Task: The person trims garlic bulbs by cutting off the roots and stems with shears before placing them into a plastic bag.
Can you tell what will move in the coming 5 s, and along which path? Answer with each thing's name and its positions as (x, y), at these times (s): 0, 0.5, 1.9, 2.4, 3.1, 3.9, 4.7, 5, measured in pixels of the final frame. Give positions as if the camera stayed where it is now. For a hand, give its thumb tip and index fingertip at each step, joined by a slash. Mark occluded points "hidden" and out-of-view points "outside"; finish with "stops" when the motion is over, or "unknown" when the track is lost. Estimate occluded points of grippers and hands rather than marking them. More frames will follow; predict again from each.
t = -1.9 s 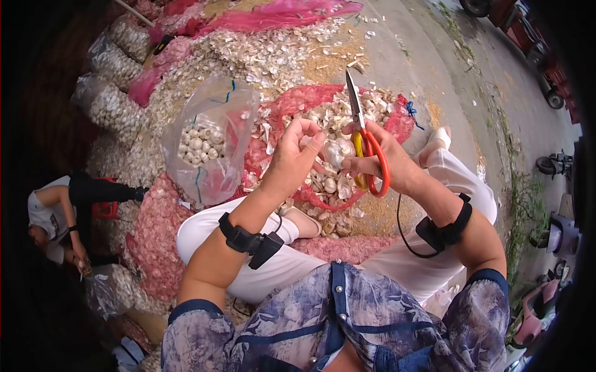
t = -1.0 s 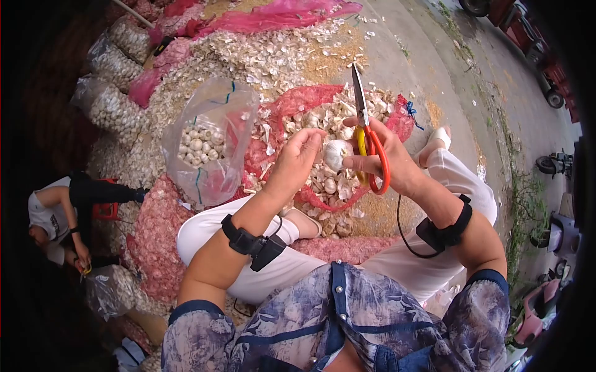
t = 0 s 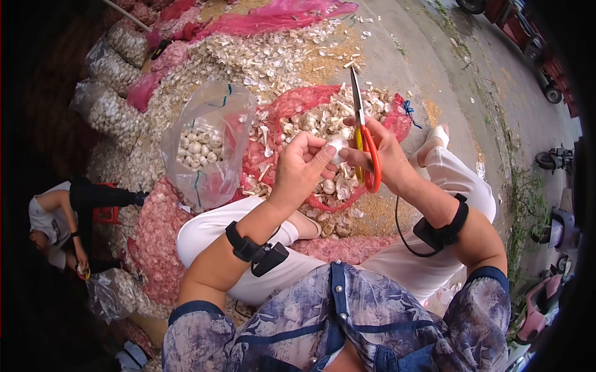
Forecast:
shears with orange and yellow handles: (361, 126) (355, 132) (358, 130) (360, 131) (365, 127) (385, 124) (399, 124) (391, 124)
garlic bulb: (335, 149) (334, 151) (338, 159) (338, 165) (327, 149) (209, 132) hidden hidden
left hand: (332, 147)/(328, 150) (330, 143)/(328, 139) (332, 166)/(335, 144) (334, 172)/(335, 150) (321, 152)/(324, 136) (201, 133)/(215, 126) (325, 194)/(330, 182) (331, 196)/(337, 184)
right hand: (342, 155)/(347, 125) (341, 161)/(348, 120) (348, 156)/(350, 128) (344, 158)/(344, 138) (349, 148)/(351, 131) (369, 137)/(372, 127) (387, 136)/(388, 126) (378, 136)/(379, 126)

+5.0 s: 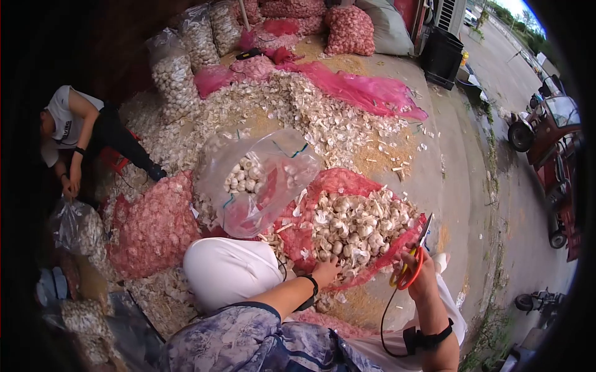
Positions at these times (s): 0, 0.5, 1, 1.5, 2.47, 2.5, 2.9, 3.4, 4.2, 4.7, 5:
shears with orange and yellow handles: (417, 248) (397, 252) (383, 245) (384, 246) (375, 261) (376, 261) (375, 262) (396, 245) (383, 250) (383, 247) (393, 248)
garlic bulb: hidden hidden (362, 253) (368, 245) (350, 238) (350, 237) (349, 237) (367, 250) (370, 256) (366, 255) (372, 257)
left hand: (329, 274)/(339, 267) (376, 241)/(366, 228) (368, 236)/(359, 235) (367, 249)/(368, 241) (356, 246)/(352, 224) (356, 247)/(352, 224) (355, 247)/(349, 225) (368, 264)/(368, 236) (361, 258)/(364, 254) (359, 249)/(360, 245) (345, 229)/(345, 225)
right hand: (404, 254)/(407, 246) (385, 257)/(385, 249) (368, 257)/(369, 244) (368, 258)/(376, 239) (359, 278)/(377, 252) (359, 278)/(378, 252) (363, 272)/(376, 262) (383, 249)/(382, 244) (362, 266)/(373, 243) (363, 265)/(371, 244) (372, 268)/(379, 245)

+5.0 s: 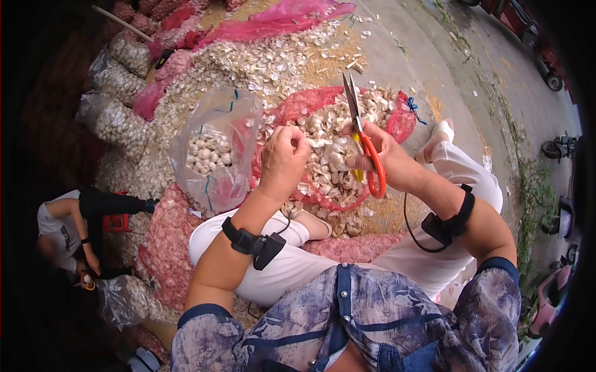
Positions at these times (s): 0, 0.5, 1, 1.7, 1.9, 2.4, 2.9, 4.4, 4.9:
shears with orange and yellow handles: (359, 131) (353, 144) (350, 150) (354, 136) (354, 138) (360, 127) (353, 128) (347, 149) (353, 146)
garlic bulb: (342, 153) (347, 161) (347, 171) (344, 155) (347, 157) (347, 146) (338, 145) (342, 169) (349, 169)
left hand: (302, 140)/(299, 137) (333, 160)/(339, 152) (335, 170)/(338, 166) (325, 153)/(326, 152) (323, 150)/(324, 149) (316, 137)/(316, 143) (324, 137)/(322, 143) (329, 146)/(326, 152) (340, 162)/(336, 161)
right hand: (347, 164)/(344, 137) (345, 169)/(338, 148) (346, 177)/(337, 156) (349, 157)/(344, 141) (358, 154)/(351, 160) (362, 149)/(343, 135) (347, 148)/(333, 132) (343, 181)/(346, 181) (353, 171)/(350, 177)

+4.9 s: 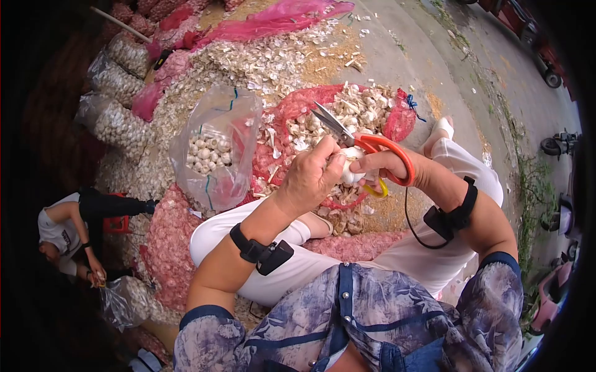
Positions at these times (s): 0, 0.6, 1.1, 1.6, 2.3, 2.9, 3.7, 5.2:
shears with orange and yellow handles: (354, 142) (356, 132) (358, 131) (360, 130) (354, 134) (354, 131) (346, 152) (388, 101)
left hand: (341, 158)/(337, 157) (314, 131)/(319, 139) (339, 155)/(338, 147) (350, 164)/(351, 149) (331, 152)/(339, 149) (340, 147)/(341, 147) (340, 150)/(339, 148) (323, 150)/(326, 135)
right hand: (355, 167)/(352, 174) (357, 154)/(343, 144) (351, 166)/(341, 137) (360, 160)/(346, 142) (360, 167)/(344, 145) (356, 171)/(341, 135) (353, 178)/(337, 127) (382, 113)/(380, 108)

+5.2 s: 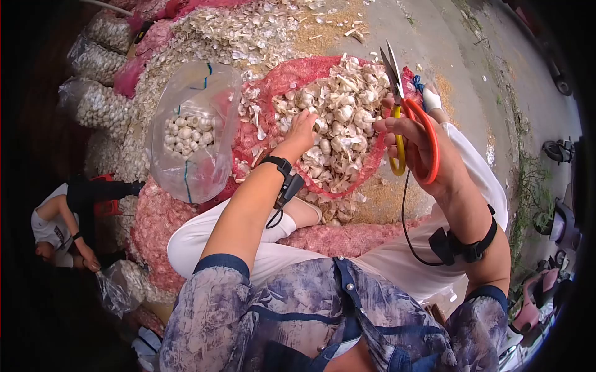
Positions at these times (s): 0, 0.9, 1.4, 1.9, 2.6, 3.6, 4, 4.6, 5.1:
shears with orange and yellow handles: (399, 101) (334, 158) (323, 153) (326, 157) (349, 126) (357, 118) (354, 121) (348, 130) (368, 113)
garlic bulb: hidden (231, 141) (248, 139) (267, 141) (315, 151) (324, 148) (327, 154) (328, 168) (341, 139)
left hand: (313, 134)/(317, 117) (223, 124)/(239, 135) (225, 115)/(255, 130) (242, 117)/(279, 126) (308, 139)/(324, 129) (313, 150)/(305, 140) (316, 149)/(308, 150) (324, 163)/(311, 160) (334, 187)/(320, 181)
right hand: (390, 120)/(387, 105) (333, 181)/(335, 151) (328, 175)/(326, 143) (320, 179)/(328, 143) (327, 150)/(326, 133) (325, 160)/(336, 121) (326, 167)/(332, 125) (342, 170)/(329, 135) (357, 135)/(341, 116)

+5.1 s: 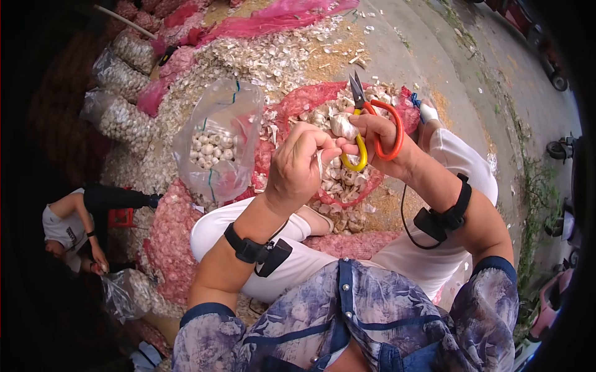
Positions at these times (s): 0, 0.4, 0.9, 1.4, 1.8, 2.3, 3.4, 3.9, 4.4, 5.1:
shears with orange and yellow handles: (361, 106) (347, 114) (344, 117) (343, 121) (353, 113) (346, 121) (349, 117) (353, 107) (355, 107) (350, 111)
garlic bulb: (344, 126) (336, 143) (332, 145) (339, 148) (342, 137) (337, 145) (329, 141) (327, 140) (329, 144) (328, 150)
left hand: (340, 156)/(328, 148) (329, 145)/(325, 137) (323, 135)/(320, 135) (324, 135)/(329, 139) (301, 124)/(309, 128) (325, 140)/(321, 139) (327, 141)/(329, 130) (332, 148)/(328, 131) (330, 143)/(322, 138) (320, 134)/(322, 141)
right hand: (354, 120)/(343, 113) (341, 150)/(333, 126) (338, 148)/(332, 133) (342, 142)/(335, 136) (344, 120)/(338, 124) (337, 136)/(334, 136) (340, 151)/(339, 129) (339, 148)/(338, 116) (338, 145)/(340, 115) (336, 154)/(337, 118)

